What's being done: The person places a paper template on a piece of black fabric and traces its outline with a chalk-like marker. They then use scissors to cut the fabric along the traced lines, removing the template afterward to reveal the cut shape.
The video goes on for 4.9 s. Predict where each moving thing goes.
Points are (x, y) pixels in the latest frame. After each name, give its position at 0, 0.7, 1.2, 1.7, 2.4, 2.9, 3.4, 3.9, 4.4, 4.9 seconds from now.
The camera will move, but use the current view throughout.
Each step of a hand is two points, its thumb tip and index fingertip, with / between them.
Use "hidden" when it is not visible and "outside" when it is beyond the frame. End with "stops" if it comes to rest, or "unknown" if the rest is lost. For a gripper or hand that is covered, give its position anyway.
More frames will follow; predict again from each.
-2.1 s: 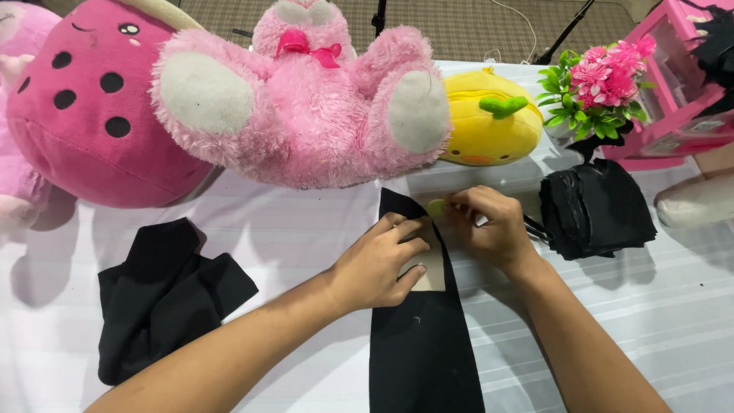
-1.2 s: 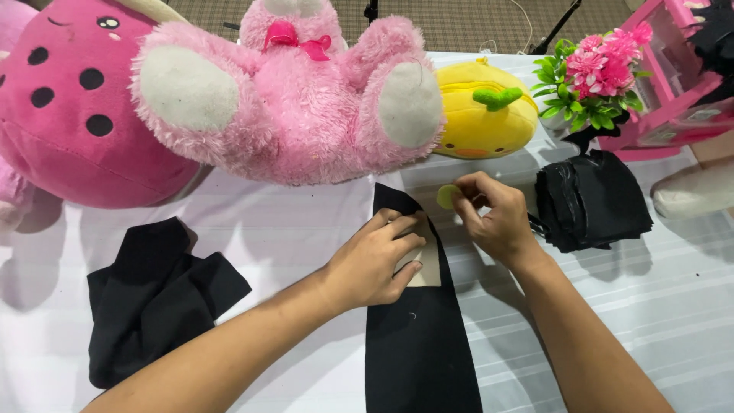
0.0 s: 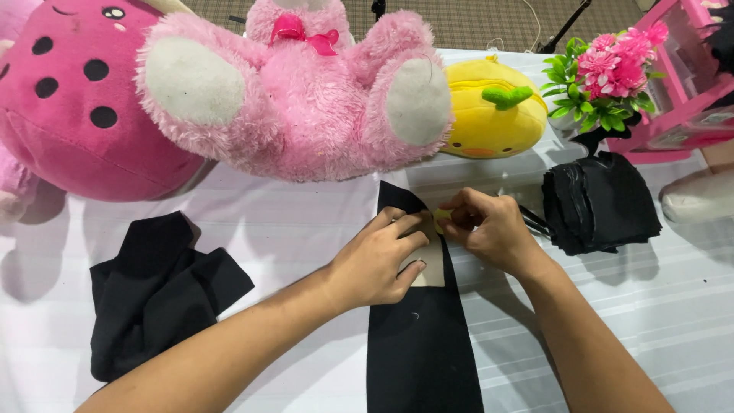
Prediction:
round yellow-green tailor's chalk: (442, 219) (445, 210) (445, 201) (443, 211) (441, 211) (442, 217) (445, 225) (446, 215) (445, 227) (443, 227)
right hand: (440, 225)/(444, 208) (446, 210)/(446, 193) (446, 213)/(449, 187) (439, 222)/(443, 196) (440, 221)/(441, 197) (440, 226)/(440, 202) (449, 232)/(444, 212) (447, 221)/(446, 200) (448, 231)/(448, 215) (447, 232)/(443, 216)

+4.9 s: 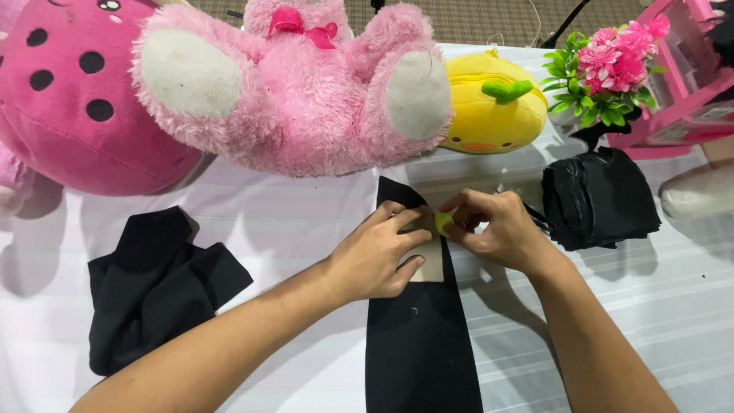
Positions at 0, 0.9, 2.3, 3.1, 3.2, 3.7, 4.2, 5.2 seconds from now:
round yellow-green tailor's chalk: (444, 223) (488, 172) (450, 234) (449, 243) (450, 253) (456, 246) (452, 273) (504, 203)
left hand: (425, 259)/(434, 238) (426, 263)/(429, 246) (421, 261)/(437, 246) (422, 261)/(437, 248) (422, 260)/(437, 247) (423, 261)/(441, 252) (424, 263)/(436, 254) (418, 262)/(428, 203)
right hand: (448, 227)/(444, 212) (495, 175)/(498, 158) (448, 243)/(450, 220) (445, 254)/(448, 232) (448, 265)/(450, 244) (454, 256)/(460, 236) (455, 279)/(455, 265) (510, 206)/(497, 201)

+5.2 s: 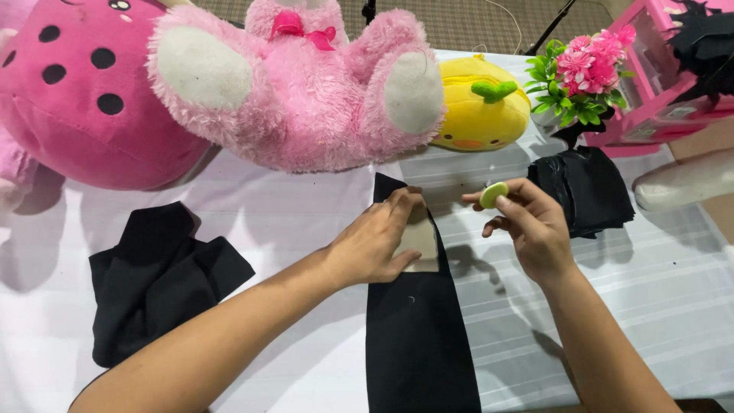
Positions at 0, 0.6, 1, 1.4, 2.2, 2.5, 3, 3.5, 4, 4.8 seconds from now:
round yellow-green tailor's chalk: (493, 195) (442, 199) (436, 206) (431, 206) (431, 203) (432, 202) (436, 202) (390, 187) stops
left hand: (414, 253)/(422, 197) (415, 254)/(417, 198) (414, 254)/(419, 210) (417, 256)/(402, 224) (397, 244)/(399, 236) (397, 242)/(397, 235) (392, 245)/(397, 236) (384, 242)/(392, 240) (386, 243)/(395, 239) (392, 241)/(395, 239)
right hand: (499, 197)/(486, 194) (446, 198)/(439, 201) (444, 199)/(437, 201) (431, 202)/(432, 202) (438, 199)/(434, 198) (438, 199)/(434, 198) (441, 198)/(438, 195) (397, 184)/(393, 182) (399, 189)/(394, 187) (400, 188)/(393, 190)

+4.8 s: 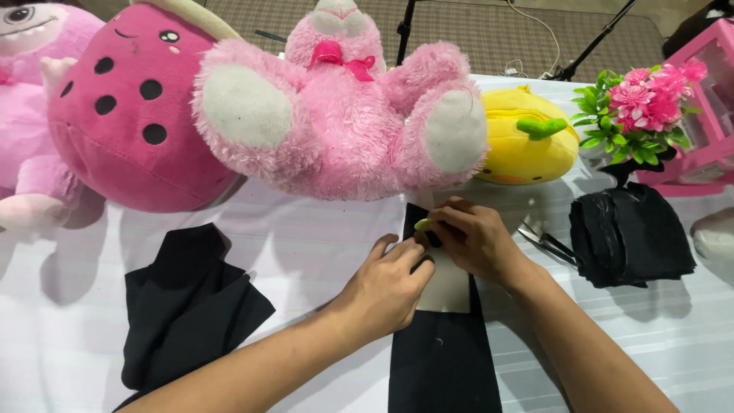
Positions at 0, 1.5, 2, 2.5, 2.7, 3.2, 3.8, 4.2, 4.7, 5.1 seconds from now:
round yellow-green tailor's chalk: (423, 224) (432, 228) (430, 226) (428, 224) (432, 231) (432, 229) (435, 233) (440, 228) (436, 235) (451, 232)
right hand: (431, 220)/(424, 223) (430, 230)/(433, 223) (430, 227)/(433, 223) (429, 223)/(434, 222) (432, 231)/(437, 231) (432, 232)/(435, 224) (431, 238)/(436, 227) (447, 232)/(443, 214) (441, 240)/(436, 228) (456, 231)/(453, 224)

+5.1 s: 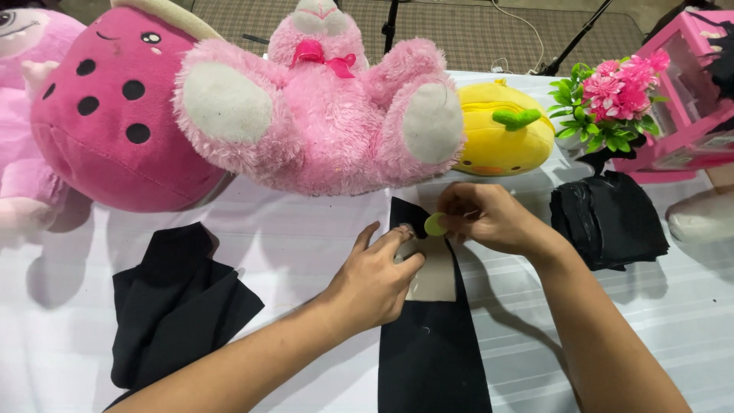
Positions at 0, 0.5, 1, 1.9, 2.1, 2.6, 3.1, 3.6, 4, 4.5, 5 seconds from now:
round yellow-green tailor's chalk: (436, 224) (435, 229) (433, 225) (436, 226) (459, 200) (475, 250) (466, 248) (465, 238) (437, 212) (432, 224) (425, 231)
left hand: (409, 272)/(422, 263) (405, 275)/(426, 259) (406, 271)/(428, 248) (431, 266)/(432, 248) (429, 265)/(434, 248) (430, 265)/(435, 248) (436, 266)/(437, 258) (439, 274)/(441, 279) (443, 276)/(447, 269) (443, 279)/(449, 259) (440, 277)/(451, 254)
right hand: (440, 223)/(437, 216) (441, 228)/(439, 226) (445, 226)/(441, 225) (454, 227)/(442, 223) (469, 200)/(460, 190) (461, 235)/(446, 235) (455, 232)/(443, 238) (458, 222)/(439, 221) (443, 212)/(436, 212) (439, 219)/(426, 220) (433, 225)/(419, 231)

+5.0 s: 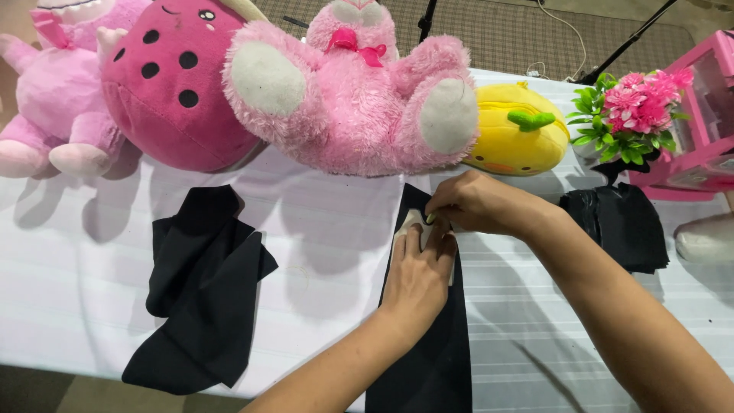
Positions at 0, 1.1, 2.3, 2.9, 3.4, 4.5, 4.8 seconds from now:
left hand: (440, 261)/(453, 241) (441, 259)/(451, 239) (440, 261)/(453, 237) (441, 262)/(452, 239) (443, 266)/(443, 262) (439, 263)/(438, 263) (444, 259)/(444, 256)

